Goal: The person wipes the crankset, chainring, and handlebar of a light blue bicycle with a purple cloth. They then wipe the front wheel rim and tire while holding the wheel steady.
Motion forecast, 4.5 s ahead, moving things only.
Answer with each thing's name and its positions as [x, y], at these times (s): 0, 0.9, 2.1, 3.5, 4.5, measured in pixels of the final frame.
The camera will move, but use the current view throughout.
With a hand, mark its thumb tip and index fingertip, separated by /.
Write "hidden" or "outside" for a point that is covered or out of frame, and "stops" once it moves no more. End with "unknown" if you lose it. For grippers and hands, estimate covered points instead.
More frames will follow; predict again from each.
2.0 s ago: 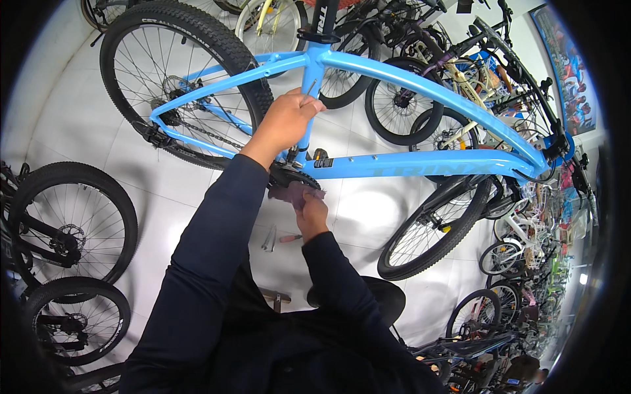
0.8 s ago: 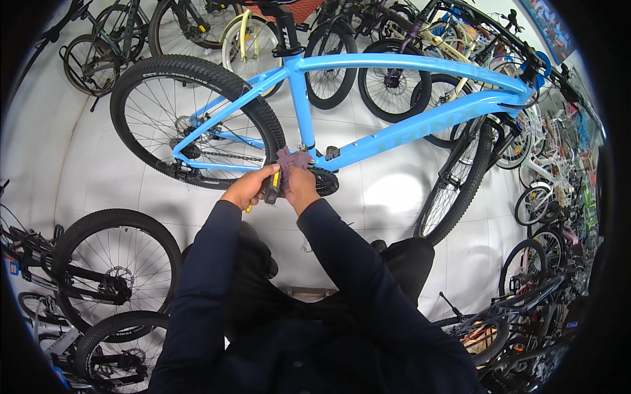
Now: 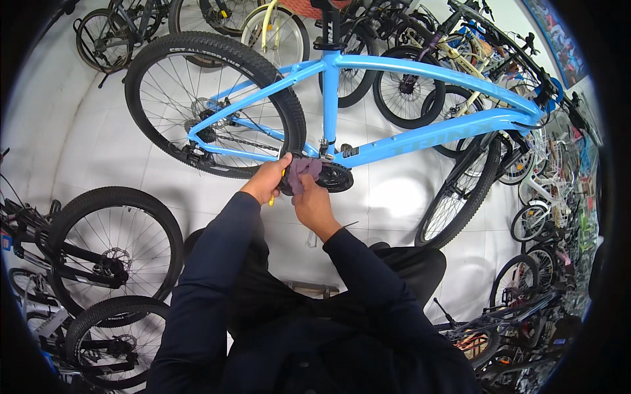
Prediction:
purple cloth: [303, 171] [304, 187] [302, 162] [313, 170] [331, 182]
right hand: [299, 189]/[300, 175] [307, 178]/[308, 162] [301, 165]/[303, 153] [316, 177]/[317, 170] [338, 170]/[331, 165]

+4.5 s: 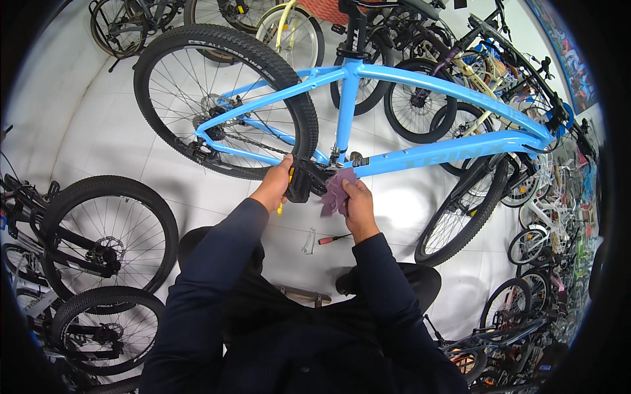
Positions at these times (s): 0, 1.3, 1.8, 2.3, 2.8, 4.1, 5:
purple cloth: [336, 191] [320, 206] [304, 199] [304, 200] [260, 155] [288, 227] [269, 152]
yellow-handled hex wrench: [280, 208] [266, 145] [262, 197] [260, 184] [213, 147] [257, 199] [251, 166]
left hand: [291, 155]/[296, 174] [276, 153]/[278, 160] [284, 181]/[292, 176] [266, 147]/[268, 153] [184, 116]/[190, 118] [279, 185]/[285, 183] [244, 123]/[243, 118]
right hand: [344, 180]/[338, 174] [329, 176]/[334, 173] [303, 174]/[304, 171] [303, 188]/[303, 179] [304, 181]/[302, 181] [295, 193]/[291, 182] [293, 202]/[288, 199]

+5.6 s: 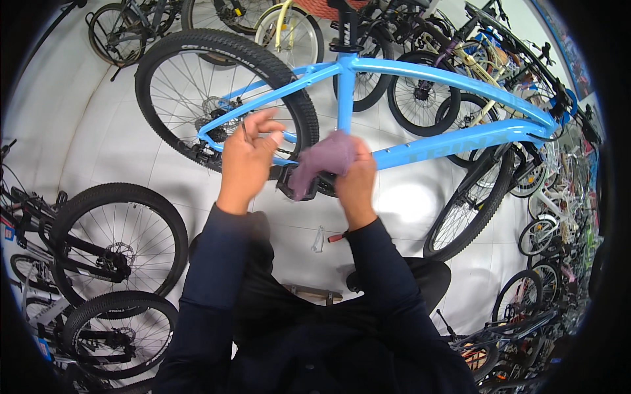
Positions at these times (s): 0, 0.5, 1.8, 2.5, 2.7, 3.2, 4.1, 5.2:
purple cloth: [321, 162] [299, 248] [306, 180] [313, 168] [316, 146] [322, 165] [326, 180] [336, 194]
yellow-handled hex wrench: [246, 133] [270, 206] [274, 208] [274, 210] [274, 207] [273, 207] [295, 162] [248, 190]
black bicycle pedal on crank arm: [294, 183] [298, 179] [293, 184] [301, 184] [301, 185] [300, 183] [301, 186] [272, 189]
left hand: [275, 138]/[274, 119] [292, 156]/[293, 176] [288, 155]/[294, 171] [287, 159]/[294, 175] [289, 155]/[297, 168] [287, 156]/[291, 170] [302, 177]/[285, 174] [293, 190]/[280, 182]
right hand: [334, 150]/[331, 139] [316, 235]/[308, 235] [315, 177]/[314, 174] [322, 163]/[315, 168] [337, 127]/[323, 132] [346, 172]/[341, 178] [333, 174]/[329, 171] [347, 189]/[342, 186]

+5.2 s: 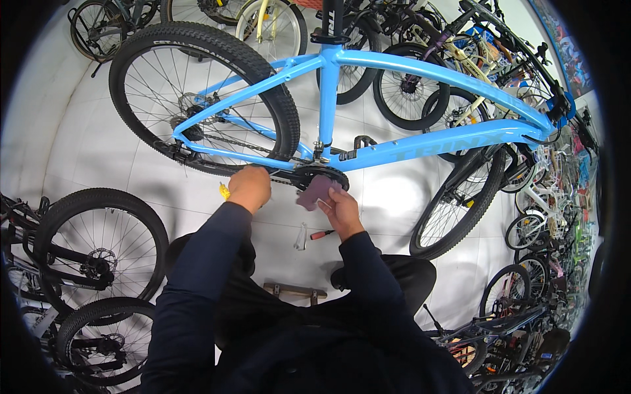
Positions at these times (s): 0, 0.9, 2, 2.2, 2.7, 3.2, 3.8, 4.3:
purple cloth: [318, 192] [324, 196] [321, 190] [324, 190] [321, 184] [303, 197] [323, 187] [308, 200]
yellow-handled hex wrench: [226, 190] hidden [273, 134] [260, 107] [245, 83] stops
black bicycle pedal on crank arm: [250, 189] [258, 196] [270, 198] stops
left hand: [272, 189]/[259, 181] [278, 176]/[262, 168] [283, 143]/[270, 135] [272, 115]/[260, 107] [266, 86]/[242, 83] [266, 86]/[246, 95] [271, 88]/[248, 99] [267, 85]/[245, 95]
right hand: [329, 187]/[324, 184] [334, 183]/[332, 188] [327, 182]/[324, 185] [328, 186]/[328, 187] [319, 185]/[325, 189] [319, 192]/[316, 191] [335, 177]/[330, 183] [319, 194]/[315, 194]

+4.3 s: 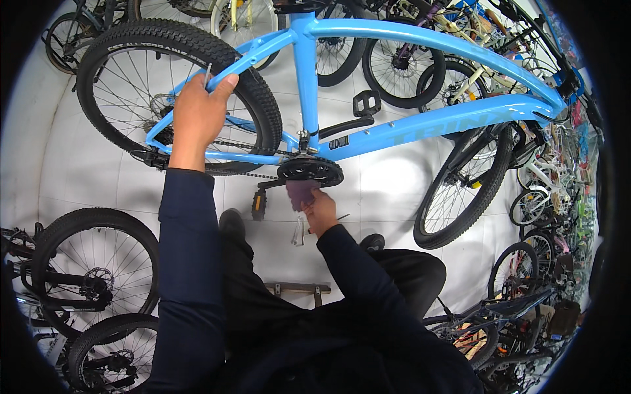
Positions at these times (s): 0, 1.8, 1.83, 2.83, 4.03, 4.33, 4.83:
purple cloth: [301, 193] [285, 175] [287, 174] [322, 181] [287, 180] [312, 177] [296, 174]
black bicycle pedal on crank arm: [259, 204] [259, 204] [259, 204] [259, 204] [298, 215] stops
right hand: [312, 186]/[308, 185] [299, 171]/[298, 169] [305, 170]/[303, 170] [341, 181]/[337, 179] [292, 175]/[292, 176] [339, 174]/[338, 174] [296, 174]/[301, 179]

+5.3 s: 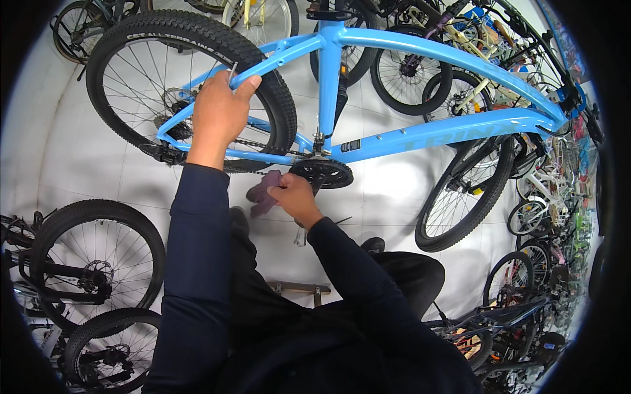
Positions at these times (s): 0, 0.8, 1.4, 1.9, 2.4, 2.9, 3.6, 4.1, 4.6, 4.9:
purple cloth: [265, 192] [338, 164] [330, 140] [331, 88] [371, 17] [534, 88] [516, 71] [549, 154] [525, 144] [538, 188]
yellow-handled hex wrench: [233, 72] [230, 73] [233, 74] [233, 74] hidden hidden [447, 44] [417, 22] [422, 27] [431, 33]
left hand: [256, 77]/[230, 85] [255, 78]/[230, 82] [253, 77]/[228, 81] [255, 78]/[230, 85] [248, 79]/[231, 84] [240, 80]/[222, 85] [463, 51]/[431, 43] [430, 28]/[394, 31] [432, 31]/[396, 33] [436, 36]/[405, 36]
right hand: [274, 187]/[281, 190] [339, 135]/[340, 137] [340, 125]/[338, 120] [324, 97]/[342, 74] [389, 40]/[386, 17] [536, 83]/[538, 81] [515, 84]/[518, 84] [547, 162]/[545, 158] [532, 143]/[527, 142] [548, 183]/[541, 186]

